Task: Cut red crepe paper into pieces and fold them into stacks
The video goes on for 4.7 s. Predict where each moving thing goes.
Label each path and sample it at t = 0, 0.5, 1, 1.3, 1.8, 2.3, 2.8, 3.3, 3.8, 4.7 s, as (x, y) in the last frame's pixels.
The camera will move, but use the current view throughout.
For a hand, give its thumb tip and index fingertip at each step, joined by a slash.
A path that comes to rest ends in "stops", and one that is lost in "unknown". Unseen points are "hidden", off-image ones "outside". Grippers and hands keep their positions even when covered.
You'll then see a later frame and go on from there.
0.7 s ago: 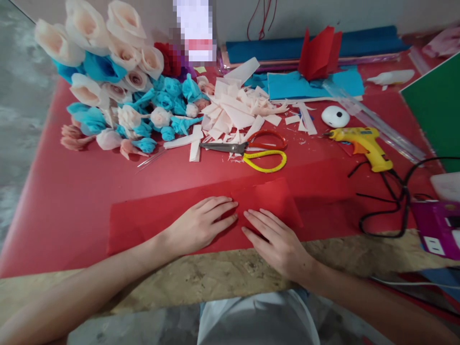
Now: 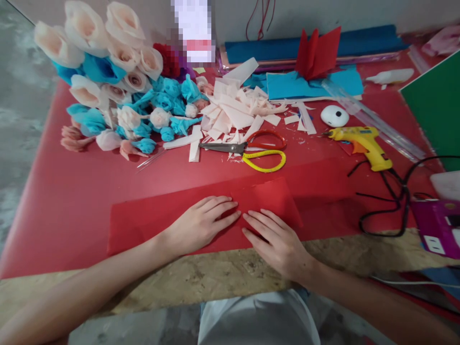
right hand: (254, 238)/(245, 233) (247, 240)/(247, 212) (270, 231)/(278, 204) (273, 229)/(281, 204) (296, 214)/(288, 199) (294, 196)/(287, 198) (290, 195)/(282, 192) (293, 203)/(285, 195) (296, 203)/(286, 193) (293, 185)/(284, 172)

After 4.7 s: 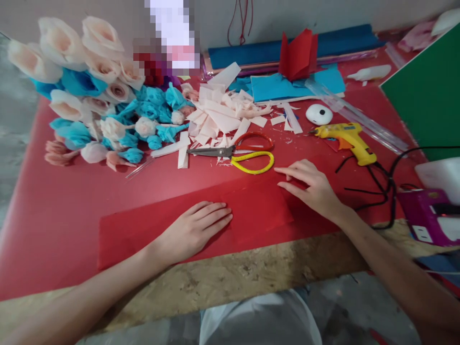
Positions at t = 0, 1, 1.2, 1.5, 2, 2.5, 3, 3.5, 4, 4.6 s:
right hand: (281, 185)/(273, 173) (282, 204)/(267, 186) (284, 210)/(269, 185) (287, 217)/(269, 185) (282, 197)/(278, 180) (283, 201)/(287, 175) (285, 203)/(277, 194) (287, 204)/(280, 176) (292, 215)/(286, 218) (281, 211)/(279, 207)

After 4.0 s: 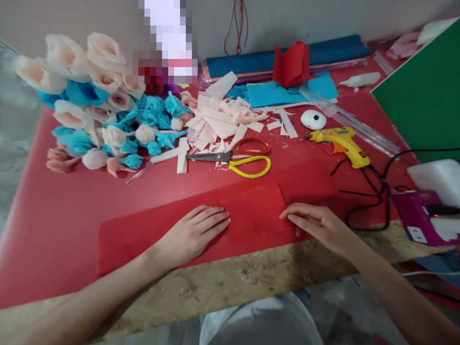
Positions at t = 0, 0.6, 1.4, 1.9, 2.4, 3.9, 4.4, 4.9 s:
folded red crepe paper piece: (255, 215) (255, 213) (245, 215) (227, 216) (229, 209) (360, 257) (348, 252) (225, 186)
left hand: (214, 229)/(230, 223) (212, 228)/(231, 222) (240, 208)/(243, 211) (230, 190)/(228, 203) (231, 188)/(226, 201) (336, 188)/(337, 207) (342, 193)/(335, 209) (212, 169)/(223, 173)
right hand: (288, 218)/(283, 221) (278, 214)/(276, 210) (270, 194)/(259, 201) (277, 197)/(272, 209) (261, 186)/(255, 191) unknown

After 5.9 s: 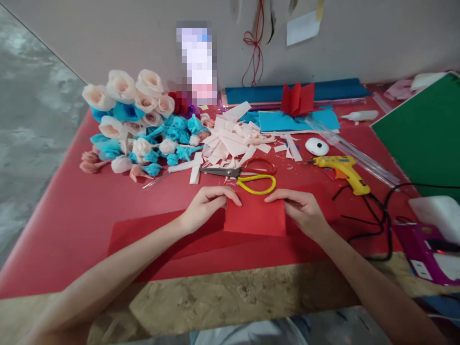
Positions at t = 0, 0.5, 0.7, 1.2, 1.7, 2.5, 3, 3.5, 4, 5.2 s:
folded red crepe paper piece: (255, 213) (254, 225) (255, 229) (251, 241) (252, 239) (263, 269) (247, 227) (268, 230) (261, 241) (261, 261)
left hand: (227, 202)/(237, 205) (226, 206)/(236, 214) (227, 212)/(235, 224) (227, 221)/(232, 238) (226, 215)/(231, 232) (251, 221)/(239, 247) (231, 201)/(227, 225) (247, 228)/(250, 240) (252, 232)/(261, 238) (253, 245)/(239, 256)
right hand: (277, 202)/(267, 202) (282, 211)/(271, 218) (280, 212)/(276, 223) (279, 223)/(275, 235) (283, 225)/(277, 236) (256, 231)/(256, 255) (280, 199)/(271, 204) (265, 206)/(264, 209) (253, 219)/(256, 225) (257, 233)/(259, 252)

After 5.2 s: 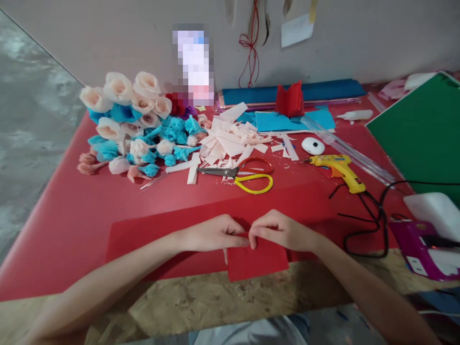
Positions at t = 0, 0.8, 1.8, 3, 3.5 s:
folded red crepe paper piece: (257, 259) (253, 248) (259, 215) (222, 161) (222, 161)
long red crepe paper strip: (221, 213) (221, 213) (221, 213) (221, 226) (189, 248)
left hand: (249, 243)/(236, 254) (250, 235)/(258, 236) (246, 223)/(249, 204) (176, 253)/(205, 228) (154, 238)/(161, 229)
right hand: (253, 231)/(256, 251) (253, 215)/(257, 223) (277, 193)/(273, 199) (294, 230)/(273, 218) (294, 221)/(280, 216)

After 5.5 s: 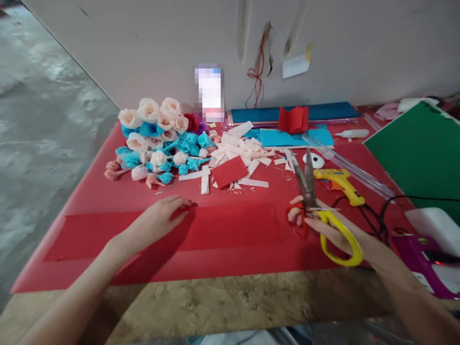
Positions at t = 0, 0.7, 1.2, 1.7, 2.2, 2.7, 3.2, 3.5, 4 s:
long red crepe paper strip: (169, 233) (170, 228) (174, 220) stops
scissors with red and yellow handles: (311, 206) (322, 233) (313, 238) (299, 237) (298, 237) (303, 238) (295, 237) stops
left hand: (188, 211)/(191, 208) (262, 210)/(263, 210) (259, 211)/(270, 209) (253, 219)/(266, 214) stops
right hand: (303, 215)/(292, 207) (334, 237)/(315, 223) (326, 238)/(307, 227) (313, 235)/(293, 226) (312, 233)/(292, 227) (316, 237)/(299, 229) (305, 235)/(291, 225) (302, 232)/(290, 229) (307, 238)/(293, 226)

